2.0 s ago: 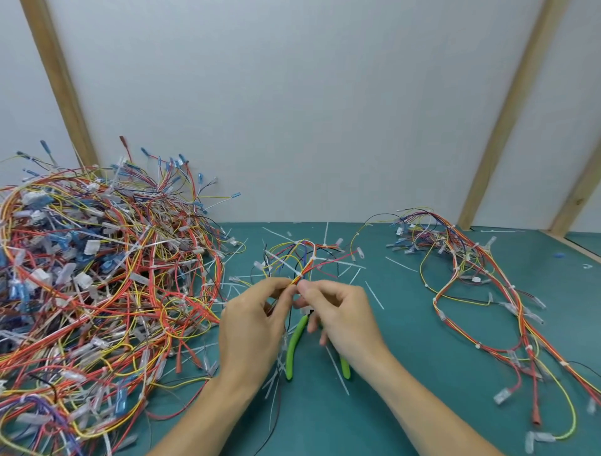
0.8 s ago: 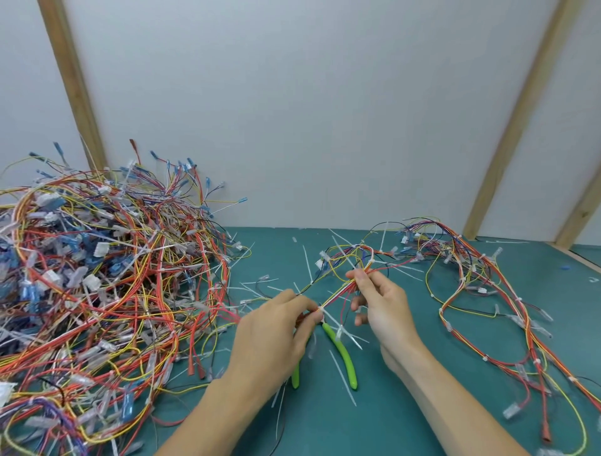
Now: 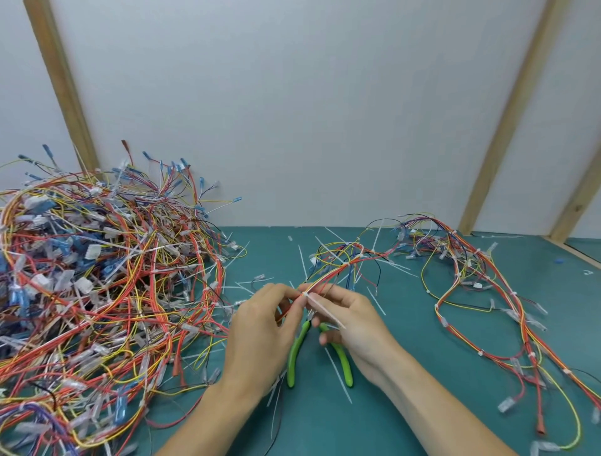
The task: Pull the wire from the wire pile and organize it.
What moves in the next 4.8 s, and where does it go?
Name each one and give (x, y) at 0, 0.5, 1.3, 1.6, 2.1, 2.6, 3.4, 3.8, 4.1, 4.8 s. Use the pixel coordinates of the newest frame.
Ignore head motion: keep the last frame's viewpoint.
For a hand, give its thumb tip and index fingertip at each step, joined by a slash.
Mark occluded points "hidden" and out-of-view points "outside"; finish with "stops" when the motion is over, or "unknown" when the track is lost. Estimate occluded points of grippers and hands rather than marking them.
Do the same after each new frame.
multicolored wire harness with zip ties: (321, 280) (333, 277) (333, 270) (337, 270) (347, 259) (361, 262) (362, 264) (360, 263) (360, 262) (341, 258)
left hand: (304, 299)/(301, 304) (304, 299)/(300, 308) (305, 305)/(305, 299) (307, 300)/(301, 298) (260, 278)/(267, 268) (301, 295)/(312, 319) (270, 276)/(275, 285) (267, 277)/(273, 287) (263, 277)/(268, 284) (243, 266)/(245, 266)
right hand: (307, 295)/(297, 294) (336, 275)/(335, 280) (313, 289)/(306, 292) (322, 286)/(317, 290) (333, 277)/(332, 282) (355, 265)/(352, 267) (355, 270)/(350, 267) (352, 270)/(343, 269) (352, 270)/(347, 269) (324, 280)/(322, 279)

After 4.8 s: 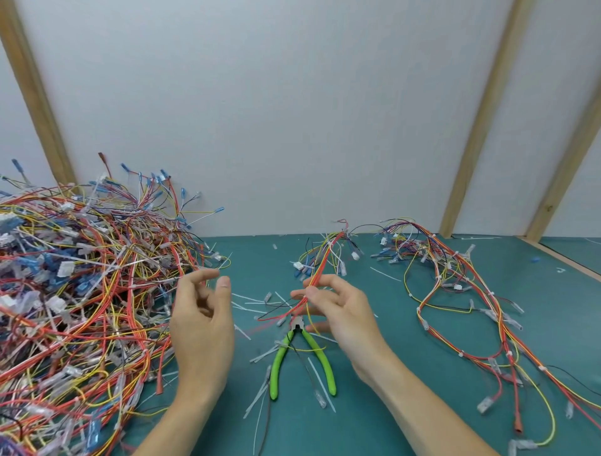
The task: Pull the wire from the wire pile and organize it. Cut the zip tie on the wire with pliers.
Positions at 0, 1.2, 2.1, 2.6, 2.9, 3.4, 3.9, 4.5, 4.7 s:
multicolored wire harness with zip ties: (321, 266) (261, 243) (251, 245) (342, 329) (354, 349) (344, 339) (343, 355) (359, 359) (361, 373)
green-handled cutting pliers: (300, 347) (298, 344) (365, 278) (376, 297) (377, 300) (382, 276) (359, 291) (373, 285) (393, 273)
left hand: (222, 278)/(224, 278) (199, 282)/(221, 286) (177, 286)/(200, 284) (292, 343)/(291, 357) (295, 381)/(277, 379) (279, 343)/(266, 301) (309, 333)/(307, 303) (271, 291)/(270, 288) (263, 282)/(262, 275)
right hand: (305, 289)/(303, 288) (315, 334)/(331, 339) (354, 272)/(339, 271) (375, 257)/(350, 283) (352, 279)/(352, 288) (358, 258)/(358, 256) (336, 271)/(331, 266) (350, 272)/(355, 278) (374, 263)/(386, 267)

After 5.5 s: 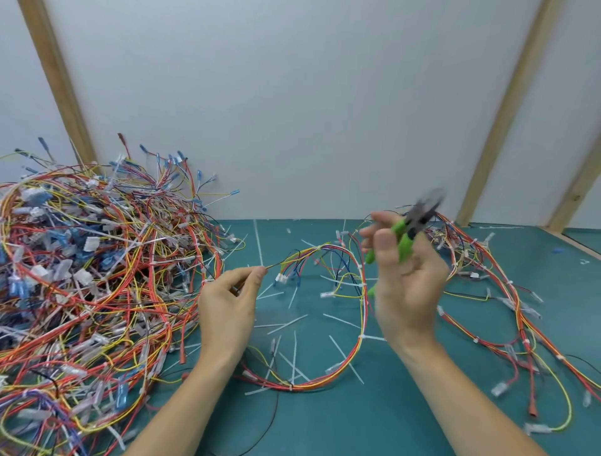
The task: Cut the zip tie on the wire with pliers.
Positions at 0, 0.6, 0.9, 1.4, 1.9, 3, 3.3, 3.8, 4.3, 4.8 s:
multicolored wire harness with zip ties: (362, 337) (353, 357) (352, 358) (342, 368) (347, 350) (338, 364) (362, 361) (356, 368) (355, 358) (356, 357)
green-handled cutting pliers: (404, 235) (329, 271) (326, 279) (329, 280) (361, 261) (334, 279) (337, 273) (317, 272) (312, 279) (314, 280)
left hand: (262, 266)/(266, 271) (302, 291)/(305, 295) (304, 289)/(306, 293) (306, 291)/(302, 294) (333, 299)/(321, 318) (296, 279)/(300, 280) (271, 269)/(276, 276) (261, 265)/(267, 266) (263, 267)/(269, 270) (268, 270)/(274, 275)
right hand: (386, 224)/(374, 217) (308, 277)/(309, 283) (303, 283)/(312, 296) (306, 276)/(324, 293) (333, 254)/(334, 271) (309, 261)/(304, 285) (339, 264)/(329, 274) (308, 271)/(312, 276) (301, 289)/(311, 273) (303, 288)/(312, 279)

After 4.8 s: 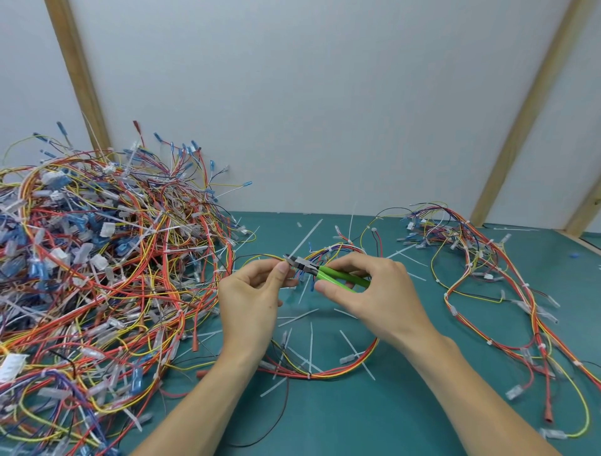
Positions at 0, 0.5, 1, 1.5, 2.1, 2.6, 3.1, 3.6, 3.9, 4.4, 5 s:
multicolored wire harness with zip ties: (368, 353) (368, 352) (369, 351) (369, 351) (372, 348) (373, 348) (373, 336) (367, 323) (367, 324) (374, 311) (328, 292)
green-handled cutting pliers: (329, 274) (331, 275) (330, 274) (330, 274) (347, 256) (344, 263) (398, 248) (391, 262) (388, 273) (432, 263) (344, 268)
left hand: (281, 263)/(288, 267) (285, 264)/(290, 272) (286, 262)/(290, 270) (285, 262)/(289, 270) (282, 260)/(288, 267) (286, 261)/(290, 264) (276, 261)/(283, 257) (314, 272)/(312, 263) (328, 309)/(307, 314) (310, 304)/(319, 298) (313, 291)/(306, 286)
right hand: (318, 282)/(326, 273) (319, 287)/(330, 280) (318, 283)/(328, 277) (318, 285)/(328, 277) (336, 255)/(341, 258) (331, 278)/(322, 261) (380, 257)/(382, 250) (372, 274)/(383, 270) (362, 281)/(369, 278) (407, 263)/(413, 259) (329, 285)/(331, 274)

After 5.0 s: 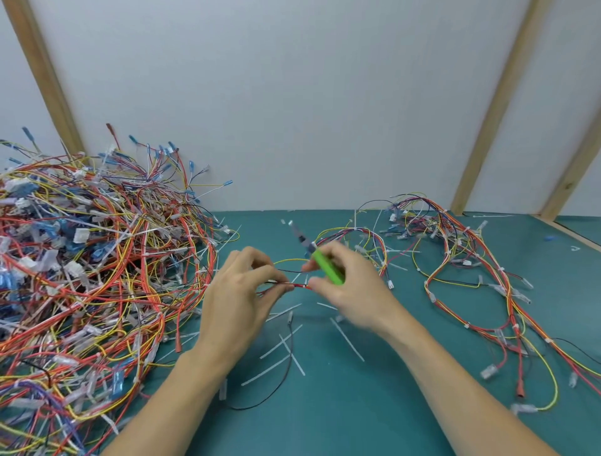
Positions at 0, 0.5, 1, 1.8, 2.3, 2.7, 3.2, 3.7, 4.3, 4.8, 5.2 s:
multicolored wire harness with zip ties: (308, 286) (315, 266) (310, 279) (325, 314) (331, 309) (331, 298) (309, 274) (311, 278) (305, 278) stops
green-handled cutting pliers: (323, 261) (336, 258) (331, 262) (320, 267) (338, 252) (352, 245) (314, 273) stops
left hand: (293, 286)/(286, 282) (241, 259)/(226, 230) (268, 253)/(273, 238) (311, 292)/(301, 284) (308, 307)/(302, 308) (304, 292)/(302, 305) (266, 260)/(266, 267) (271, 263)/(273, 271) (272, 269)/(272, 274) stops
right hand: (309, 279)/(310, 268) (320, 279)/(323, 271) (315, 288)/(314, 274) (311, 282)/(305, 253) (316, 268)/(312, 251) (330, 251)/(328, 242) (306, 287)/(313, 269) (306, 278)/(308, 260) stops

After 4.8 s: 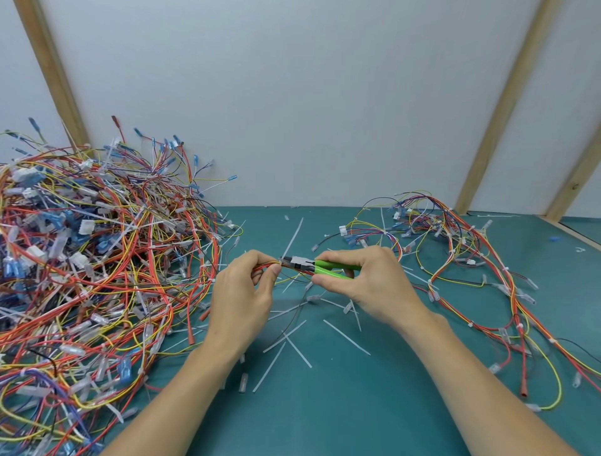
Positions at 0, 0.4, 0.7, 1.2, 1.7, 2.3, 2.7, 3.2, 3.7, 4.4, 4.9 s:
multicolored wire harness with zip ties: (308, 275) (309, 274) (314, 272) (315, 277) (325, 270) (310, 274) (313, 275) (323, 281) (318, 277) (313, 281) (313, 280)
green-handled cutting pliers: (321, 267) (320, 266) (330, 254) (336, 256) (341, 258) (324, 257) (334, 254) (332, 254) (328, 271) stops
left hand: (276, 265)/(276, 270) (276, 265)/(277, 269) (277, 263)/(278, 268) (274, 262)/(275, 267) (264, 261)/(261, 262) (313, 290)/(312, 270) (295, 270)/(293, 274) (283, 266)/(280, 278) (282, 265)/(279, 272) (289, 269)/(288, 271) (287, 269)/(287, 273)
right hand: (312, 276)/(314, 257) (314, 276)/(314, 255) (320, 259)/(323, 252) (323, 277)/(334, 266) (330, 273)/(342, 269) (309, 282)/(314, 274) (322, 269)/(320, 264) (323, 255)/(334, 261) (318, 284)/(327, 267) stops

